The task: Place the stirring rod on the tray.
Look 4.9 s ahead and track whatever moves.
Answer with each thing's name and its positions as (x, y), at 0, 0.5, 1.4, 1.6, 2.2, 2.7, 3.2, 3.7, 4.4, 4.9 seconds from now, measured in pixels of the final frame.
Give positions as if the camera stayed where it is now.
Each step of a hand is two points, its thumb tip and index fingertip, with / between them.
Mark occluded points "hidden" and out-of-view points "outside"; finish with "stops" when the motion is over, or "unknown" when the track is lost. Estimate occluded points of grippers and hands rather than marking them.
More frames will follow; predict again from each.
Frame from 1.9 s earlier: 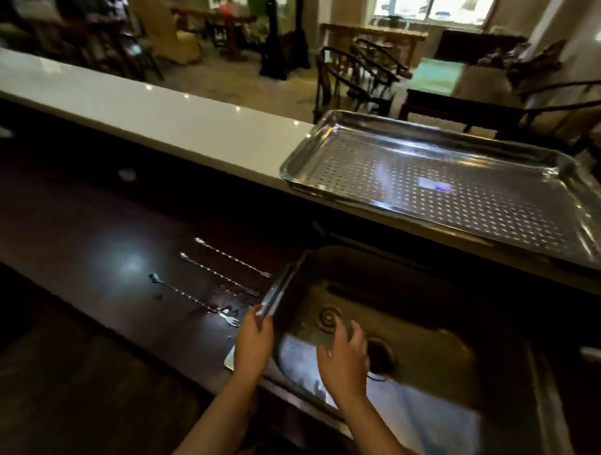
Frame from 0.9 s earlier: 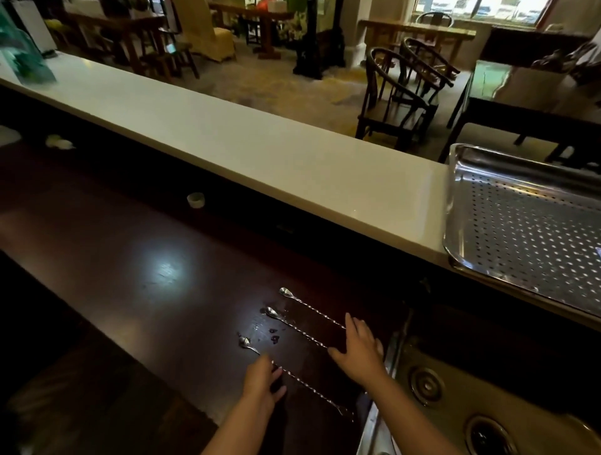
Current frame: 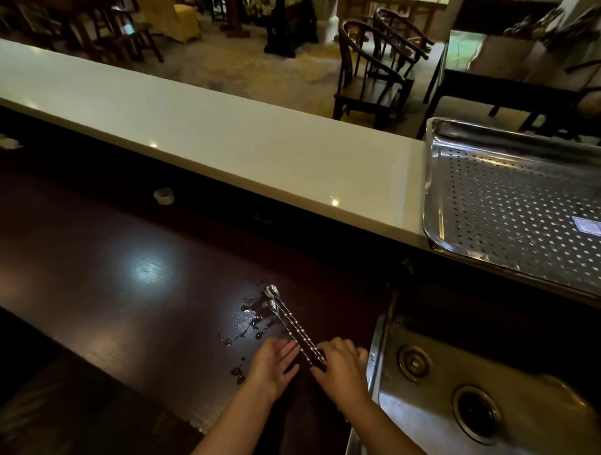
twisted metal stirring rod: (302, 335) (303, 342) (316, 360) (320, 353) (362, 266) (571, 99) outside outside (571, 207) (528, 223)
twisted metal stirring rod: (300, 340) (303, 344) (315, 361) (319, 355) (360, 264) (593, 88) outside outside outside outside
twisted metal stirring rod: (298, 344) (301, 345) (315, 364) (320, 358) (364, 278) outside outside outside outside outside
left hand: (279, 339)/(293, 337) (284, 341)/(301, 345) (312, 342)/(313, 344) (315, 332)/(319, 333) (366, 269)/(372, 270) outside outside outside outside outside
right hand: (310, 364)/(316, 339) (321, 366)/(323, 354) (314, 376)/(316, 371) (319, 368)/(322, 366) (353, 306)/(353, 305) (536, 159)/(537, 137) outside outside (581, 213)/(586, 218) (540, 222)/(536, 224)

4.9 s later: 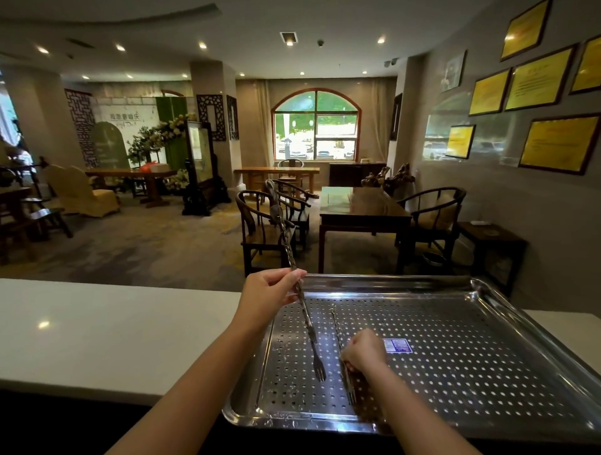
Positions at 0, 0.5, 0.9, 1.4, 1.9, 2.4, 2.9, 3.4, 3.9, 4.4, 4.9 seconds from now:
twisted metal stirring rod: (297, 281) (301, 285) (324, 292) (343, 294) (352, 301) (382, 335) (381, 349) (383, 341) stops
twisted metal stirring rod: (299, 289) (304, 293) (326, 299) (335, 299) (349, 310) (333, 313) (338, 318) (346, 316) (393, 311) (437, 331) (447, 347)
left hand: (302, 270)/(309, 271) (306, 274)/(314, 277) (330, 280)/(338, 281) (340, 279)/(346, 279) (354, 284)/(355, 285) (334, 285)/(339, 288) (340, 293)/(342, 294) (349, 291)/(351, 295) (395, 291)/(398, 294) (435, 319)/(437, 318) (439, 333)/(444, 337)
right hand: (349, 352)/(348, 354) (340, 327)/(341, 337) (326, 307)/(327, 307) (341, 313)/(342, 317) (351, 319)/(353, 321) (385, 342)/(385, 349) (396, 360)/(395, 362) (388, 327)/(393, 342) (396, 340)/(398, 341) (443, 347)/(444, 353) (459, 356)/(464, 363)

